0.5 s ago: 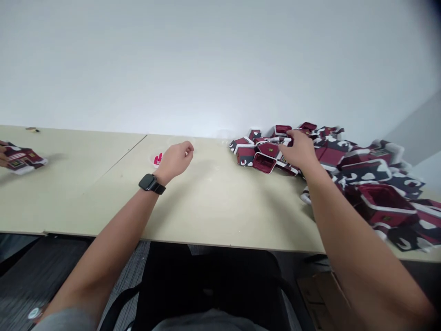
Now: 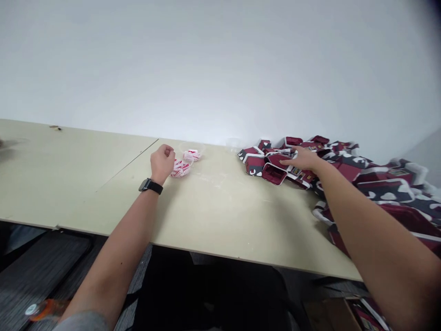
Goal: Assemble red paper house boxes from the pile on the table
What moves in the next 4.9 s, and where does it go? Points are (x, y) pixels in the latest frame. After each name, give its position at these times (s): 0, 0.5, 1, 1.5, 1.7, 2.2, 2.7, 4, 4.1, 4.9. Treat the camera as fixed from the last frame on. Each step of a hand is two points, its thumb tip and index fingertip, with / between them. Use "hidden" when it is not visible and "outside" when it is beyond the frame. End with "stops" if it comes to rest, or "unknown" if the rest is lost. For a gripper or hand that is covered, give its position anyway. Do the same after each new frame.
red paper house box: (280, 158) (267, 156) (244, 151) (219, 165) (222, 174) (228, 178) (232, 175) (232, 174) stops
left hand: (171, 153)/(174, 152) (176, 156)/(179, 155) (209, 161)/(207, 166) (215, 164)/(215, 159) (219, 171)/(218, 161) (211, 163)/(211, 155) (174, 165)/(175, 165) (224, 168)/(223, 168) (224, 169)/(223, 169) (222, 165)/(230, 168)

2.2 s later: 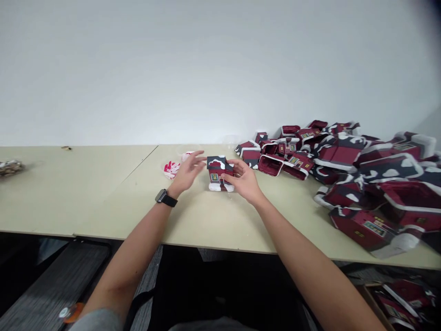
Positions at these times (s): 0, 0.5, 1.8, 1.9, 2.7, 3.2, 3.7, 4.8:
red paper house box: (220, 174) (224, 171) (224, 170) (223, 170) (225, 168) (226, 166) (226, 172) (227, 174)
red and white striped paper awning: hidden hidden (219, 164) (219, 165) (224, 163) (223, 163) (224, 170) (225, 173)
left hand: (204, 162)/(204, 154) (173, 168)/(173, 168) (218, 166)/(217, 165) (218, 167)/(217, 166) (215, 163)/(223, 164) (222, 164)/(216, 147) (225, 170)/(225, 165) (228, 172)/(224, 166)
right hand: (220, 175)/(227, 164) (223, 171)/(230, 162) (224, 167)/(236, 163) (223, 168)/(235, 163) (226, 166)/(235, 159) (226, 168)/(230, 157) (223, 172)/(227, 161) (221, 172)/(228, 166)

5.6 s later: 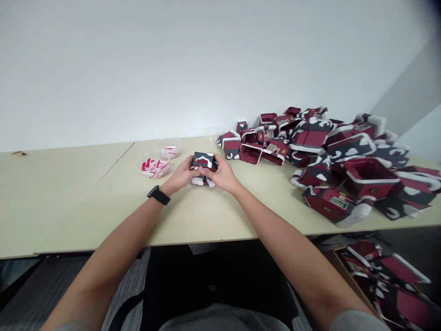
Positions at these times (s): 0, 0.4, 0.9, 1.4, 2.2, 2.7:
left hand: (205, 169)/(203, 160) (205, 170)/(203, 161) (204, 170)/(203, 161) (203, 170)/(202, 163) (176, 148)/(179, 158) (177, 159)/(177, 165)
right hand: (198, 169)/(204, 158) (198, 170)/(204, 158) (197, 170)/(203, 159) (197, 170)/(202, 159) (229, 150)/(219, 163) (220, 157)/(220, 156)

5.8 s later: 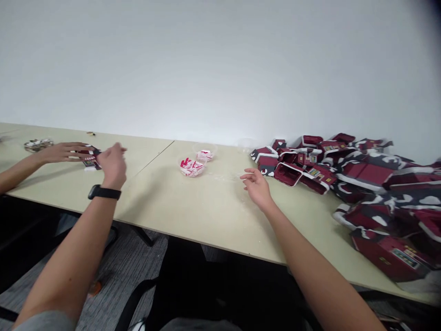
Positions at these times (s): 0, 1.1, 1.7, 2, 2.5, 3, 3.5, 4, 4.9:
red paper house box: (389, 255) (389, 255) (389, 255) (389, 255) (386, 247) (274, 177) (240, 167) (238, 178) (236, 178)
right hand: (245, 181)/(245, 172) (292, 176)/(286, 168) (372, 208)/(382, 186) (375, 212)/(383, 195) (380, 252)/(390, 234) (268, 187)/(284, 168) (236, 176)/(246, 161) (241, 181)/(243, 163) (236, 182)/(240, 165)

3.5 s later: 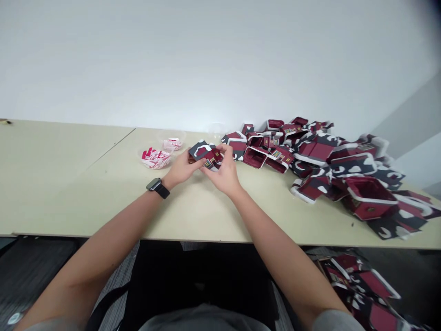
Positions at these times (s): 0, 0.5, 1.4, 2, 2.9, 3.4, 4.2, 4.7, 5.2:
red paper house box: (206, 155) (206, 167) (203, 167) (202, 167) (209, 162) stops
red and white striped paper awning: hidden hidden hidden (157, 135) (206, 156) (206, 157) stops
left hand: (208, 159)/(205, 152) (201, 162)/(199, 151) (157, 152)/(153, 149) (158, 137)/(159, 137) (202, 156)/(204, 156) (200, 156)/(204, 158) (208, 160)/(207, 151) stops
right hand: (205, 165)/(214, 148) (211, 170)/(212, 151) (206, 172)/(210, 153) (202, 172)/(208, 154) (206, 161)/(209, 159) (206, 158)/(209, 158) (205, 162)/(210, 155) stops

